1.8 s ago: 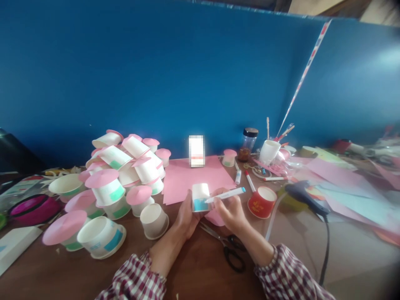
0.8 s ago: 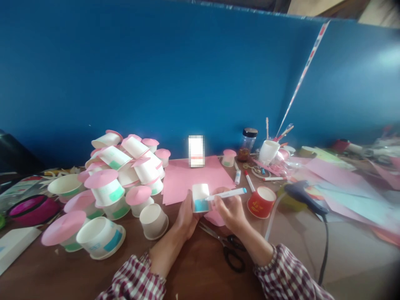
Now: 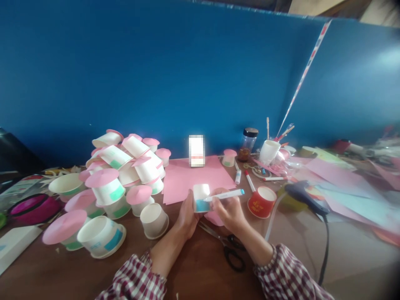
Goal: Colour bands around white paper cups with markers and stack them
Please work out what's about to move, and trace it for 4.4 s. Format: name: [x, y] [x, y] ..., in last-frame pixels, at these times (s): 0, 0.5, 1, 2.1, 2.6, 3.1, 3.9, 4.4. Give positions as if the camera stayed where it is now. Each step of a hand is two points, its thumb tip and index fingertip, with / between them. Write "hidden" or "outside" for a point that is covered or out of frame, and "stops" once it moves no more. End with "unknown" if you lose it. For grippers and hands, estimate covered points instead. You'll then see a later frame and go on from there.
white marker with blue end: [225, 195] [224, 196] [226, 195] [227, 195] [227, 195] [228, 195] [233, 192] [234, 192]
right hand: [213, 199]/[210, 200] [213, 199]/[210, 201] [215, 198]/[212, 200] [216, 196]/[212, 199] [214, 197]/[212, 199] [217, 195]/[214, 197] [220, 194]/[218, 194] [221, 193]/[218, 193]

